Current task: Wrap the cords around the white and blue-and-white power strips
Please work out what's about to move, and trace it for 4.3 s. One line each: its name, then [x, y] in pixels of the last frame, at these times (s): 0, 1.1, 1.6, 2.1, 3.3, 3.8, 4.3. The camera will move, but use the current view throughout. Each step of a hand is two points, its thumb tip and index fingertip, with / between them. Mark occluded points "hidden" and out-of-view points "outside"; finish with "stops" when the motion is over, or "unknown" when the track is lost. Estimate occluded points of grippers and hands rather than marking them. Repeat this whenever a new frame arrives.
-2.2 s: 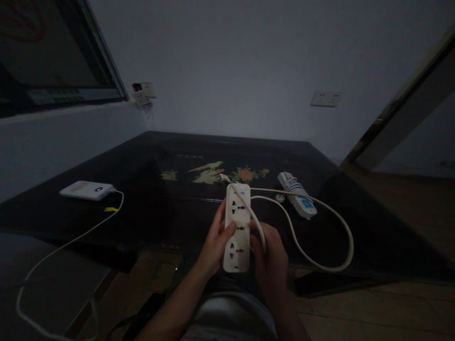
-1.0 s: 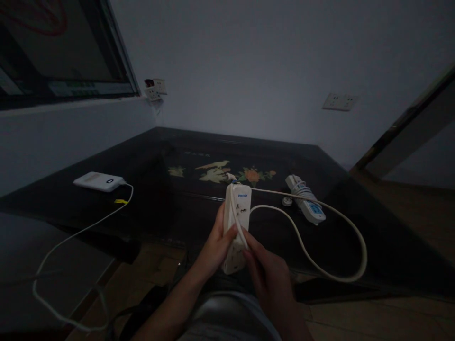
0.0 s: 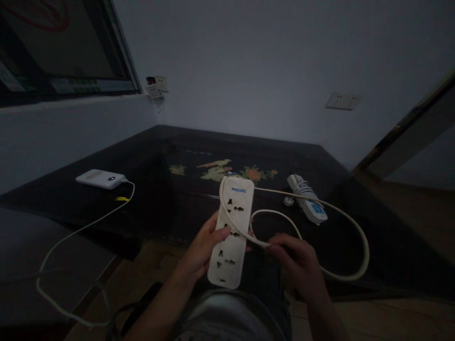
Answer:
white Philips power strip with cord: [231, 231] [229, 230] [229, 238] [237, 254] [208, 205] [197, 196] [174, 174]
left hand: [233, 229]/[237, 211] [219, 223]/[237, 219] [214, 227]/[241, 237] [219, 253]/[242, 242] [207, 201]/[198, 182] [199, 198]/[189, 178] [179, 174]/[166, 153]
right hand: [268, 245]/[266, 255] [275, 214]/[284, 235] [270, 214]/[276, 233] [262, 233]/[264, 230] [228, 206]/[231, 219] [267, 175]/[273, 186] [253, 170]/[257, 186]

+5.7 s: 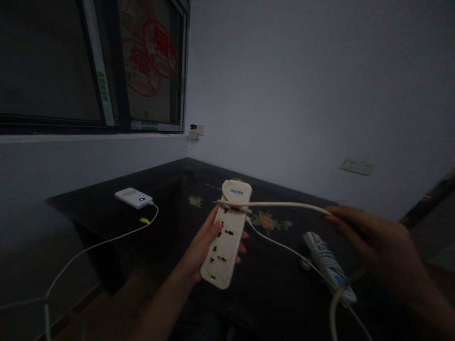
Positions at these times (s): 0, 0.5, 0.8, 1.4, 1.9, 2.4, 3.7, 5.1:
white Philips power strip with cord: [227, 233] [227, 240] [226, 242] [228, 243] [239, 256] [254, 297] [243, 252] [241, 248]
left hand: [222, 219]/[227, 206] [219, 235]/[237, 230] [222, 240]/[238, 233] [225, 235]/[237, 224] [230, 235]/[257, 254] [245, 273]/[269, 297] [249, 253]/[247, 246] [229, 248]/[248, 243]
right hand: [326, 221]/[317, 216] [303, 240]/[294, 239] [303, 241]/[294, 239] [309, 250]/[301, 243] [269, 255]/[273, 272] [267, 258]/[276, 259] [251, 255]/[242, 235] [280, 256]/[287, 275]

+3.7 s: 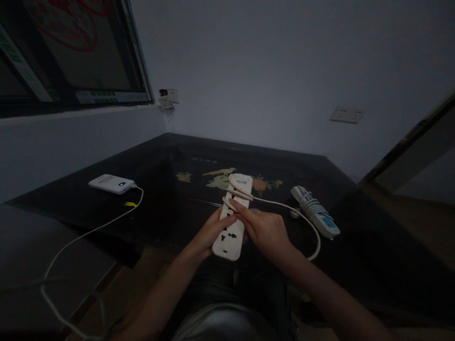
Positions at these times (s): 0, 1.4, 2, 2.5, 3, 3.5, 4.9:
white Philips power strip with cord: [234, 216] [227, 213] [232, 226] [231, 238] [237, 224] [231, 218] [243, 234]
left hand: [239, 216]/[238, 210] [213, 216]/[235, 208] [213, 227]/[236, 260] [202, 238]/[234, 243] [230, 233]/[236, 207] [233, 227]/[230, 194] [238, 247]/[239, 214]
right hand: [242, 217]/[231, 201] [268, 214]/[275, 229] [287, 233]/[283, 244] unknown

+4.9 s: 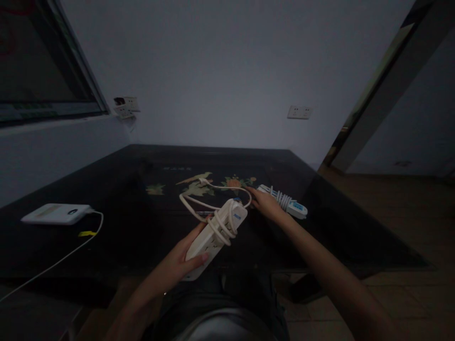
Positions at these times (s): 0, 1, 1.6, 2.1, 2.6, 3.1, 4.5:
white Philips power strip with cord: [215, 237] [206, 232] [213, 236] [229, 255] [238, 302] [198, 243] [165, 206]
blue-and-white power strip with wrapped cord: [284, 202] [278, 201] [279, 203] [271, 206] stops
left hand: [209, 252]/[210, 218] [202, 242]/[197, 215] [209, 249]/[206, 216] [218, 280]/[230, 233] [205, 335]/[235, 260] [201, 255]/[205, 222] [164, 213]/[170, 201]
right hand: [253, 200]/[246, 188] [269, 198]/[274, 186] [268, 193]/[281, 185] [207, 223]/[197, 197] [177, 220]/[194, 235] [157, 200]/[185, 194] [198, 233]/[205, 246]

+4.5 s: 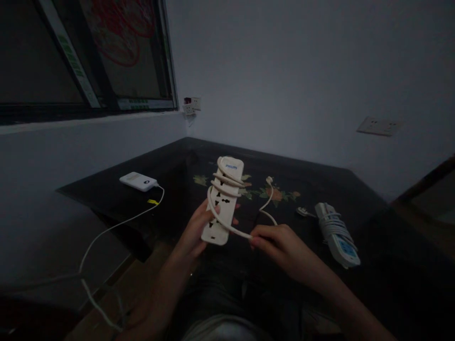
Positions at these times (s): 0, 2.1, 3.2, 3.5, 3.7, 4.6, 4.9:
white Philips power strip with cord: [223, 200] [273, 282] [222, 184] [225, 192] [228, 191] [203, 181] [239, 238]
left hand: [223, 207]/[225, 196] [236, 292]/[260, 267] [219, 194]/[219, 190] [219, 203]/[229, 195] [217, 203]/[229, 197] [185, 190]/[205, 194] [196, 228]/[222, 235]
right hand: [251, 236]/[255, 252] [251, 211]/[257, 214] [248, 210]/[247, 226] [254, 214]/[256, 230] [256, 210]/[257, 225] [262, 225]/[264, 238] [248, 207]/[255, 211]

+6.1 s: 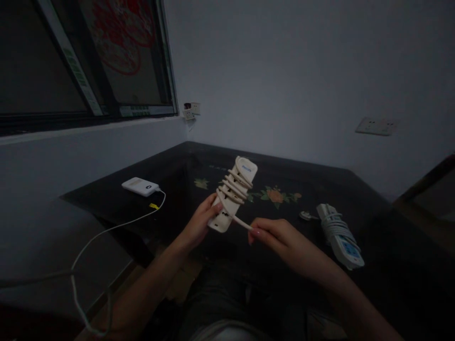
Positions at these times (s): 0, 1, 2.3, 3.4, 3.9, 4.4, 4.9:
white Philips power strip with cord: [233, 194] [274, 257] [261, 207] [260, 207] [275, 222] [289, 230] [286, 232]
left hand: [225, 203]/[228, 196] [245, 257]/[258, 243] [252, 221]/[253, 218] [253, 223]/[256, 212] [275, 231]/[272, 223] [292, 243]/[288, 232] [288, 242]/[274, 218]
right hand: [251, 230]/[251, 246] [270, 235]/[262, 226] [242, 218]/[237, 217] [261, 237]/[251, 229] [283, 253]/[285, 235] [296, 254]/[302, 232] [298, 259]/[304, 234]

